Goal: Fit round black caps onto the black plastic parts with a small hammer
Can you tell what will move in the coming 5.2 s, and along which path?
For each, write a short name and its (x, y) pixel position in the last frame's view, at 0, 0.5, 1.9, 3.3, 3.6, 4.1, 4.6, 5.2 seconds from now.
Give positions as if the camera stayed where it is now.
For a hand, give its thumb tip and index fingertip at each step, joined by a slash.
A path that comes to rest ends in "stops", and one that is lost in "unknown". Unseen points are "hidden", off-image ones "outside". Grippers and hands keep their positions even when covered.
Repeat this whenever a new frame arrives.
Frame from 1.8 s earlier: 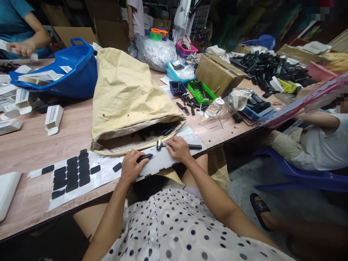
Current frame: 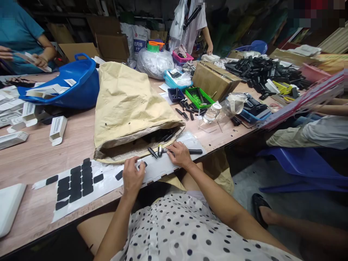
small hammer with black handle: (179, 151) (178, 151) (180, 151) (171, 165) (174, 165) (177, 145) stops
black plastic part: (152, 152) (154, 151) (146, 165) (143, 165) (143, 165) (145, 166) (146, 166) hidden
left hand: (141, 162)/(142, 160) (160, 153)/(154, 150) (146, 165)/(147, 162) (147, 165)/(149, 164) (146, 165)/(148, 162) (147, 166)/(148, 163) (147, 166)/(148, 165) (148, 195)/(150, 191)
right hand: (167, 152)/(165, 149) (167, 152)/(164, 150) (168, 152)/(165, 148) (157, 163)/(148, 160) (159, 161)/(152, 158) (165, 148)/(162, 147) stops

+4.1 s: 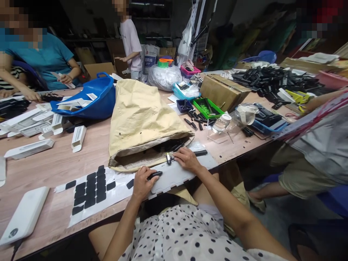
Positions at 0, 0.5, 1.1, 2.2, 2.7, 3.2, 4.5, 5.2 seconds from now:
small hammer with black handle: (186, 155) (187, 156) (185, 155) (185, 156) (185, 156) (180, 166) (188, 156) (187, 156)
left hand: (157, 175)/(157, 172) (156, 175)/(157, 174) (156, 206)/(158, 202) (151, 155)/(149, 159) (154, 172)/(153, 170) (154, 173)/(154, 172) (156, 174)/(157, 172) (152, 171)/(154, 172)
right hand: (174, 157)/(171, 156) (175, 157)/(172, 156) (172, 157)/(171, 155) (172, 158)/(171, 155) (172, 157)/(170, 155) (167, 165)/(162, 163) (176, 156)/(173, 156) (175, 157)/(173, 156)

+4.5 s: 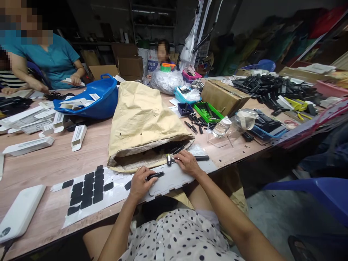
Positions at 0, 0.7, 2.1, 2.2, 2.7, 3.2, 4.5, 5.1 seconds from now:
small hammer with black handle: (188, 159) (186, 158) (185, 156) (185, 156) (185, 156) (183, 157) (176, 176) (182, 172)
right hand: (175, 158)/(173, 158) (174, 159)/(172, 158) (172, 157)/(170, 155) (172, 157)/(170, 155) (171, 158)/(170, 155) (170, 157)/(170, 155) (163, 173)/(155, 169) (169, 168)/(162, 164)

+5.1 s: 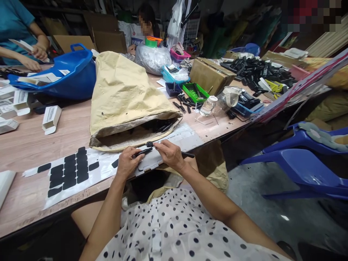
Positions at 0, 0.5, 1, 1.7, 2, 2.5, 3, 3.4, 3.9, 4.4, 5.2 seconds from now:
small hammer with black handle: (170, 150) (174, 141) (173, 142) (174, 143) (174, 142) (174, 143) (173, 142) (173, 143) (174, 143) (170, 149) (169, 152)
black plastic part: (143, 152) (143, 152) (151, 171) hidden hidden hidden hidden hidden hidden hidden hidden
left hand: (142, 154)/(143, 152) (142, 154)/(141, 153) (150, 170)/(150, 168) (152, 176)/(154, 177) (152, 176)/(154, 178) (151, 176)/(153, 178) (147, 165)/(148, 167) (132, 133)/(132, 133) (136, 157)/(137, 154) (138, 157)/(139, 155) (139, 157)/(140, 154)
right hand: (157, 147)/(150, 144) (160, 141)/(157, 139) (160, 141)/(158, 140) (161, 142)/(158, 141) (161, 142)/(158, 141) (161, 142)/(158, 141) (161, 142)/(158, 141) (160, 142)/(158, 141) (161, 143)/(158, 142) (157, 146)/(153, 146) (154, 148)/(148, 146)

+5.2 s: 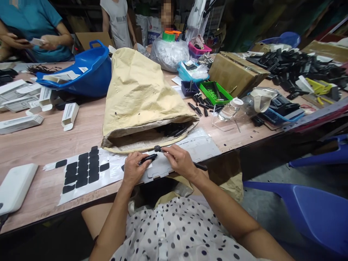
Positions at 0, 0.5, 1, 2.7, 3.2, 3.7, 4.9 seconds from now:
small hammer with black handle: (180, 158) (183, 143) stops
black plastic part: (148, 158) (147, 160) (164, 188) hidden hidden hidden hidden
left hand: (148, 159)/(149, 156) (148, 160)/(148, 157) (159, 187)/(165, 182) unknown
right hand: (164, 152)/(159, 149) (168, 142)/(164, 141) stops

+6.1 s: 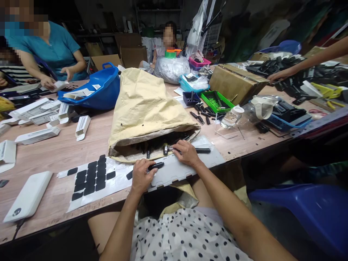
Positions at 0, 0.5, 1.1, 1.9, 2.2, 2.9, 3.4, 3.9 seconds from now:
small hammer with black handle: (186, 150) (184, 155) (184, 168) (190, 153) stops
black plastic part: (156, 166) (156, 165) (156, 164) (156, 166) (166, 187) hidden hidden hidden
black plastic part: (148, 152) (148, 152) (148, 152) (148, 152) (148, 152) (149, 154) (150, 154) (153, 163)
left hand: (153, 167)/(156, 164) (155, 166)/(156, 163) (155, 165)/(157, 162) (156, 165)/(157, 163) (164, 186)/(169, 183) (155, 153)/(152, 155) (151, 156)/(151, 155) (154, 164)/(154, 161)
right hand: (173, 149)/(170, 149) (170, 154)/(166, 152) (170, 163)/(162, 159) (176, 151)/(171, 149) stops

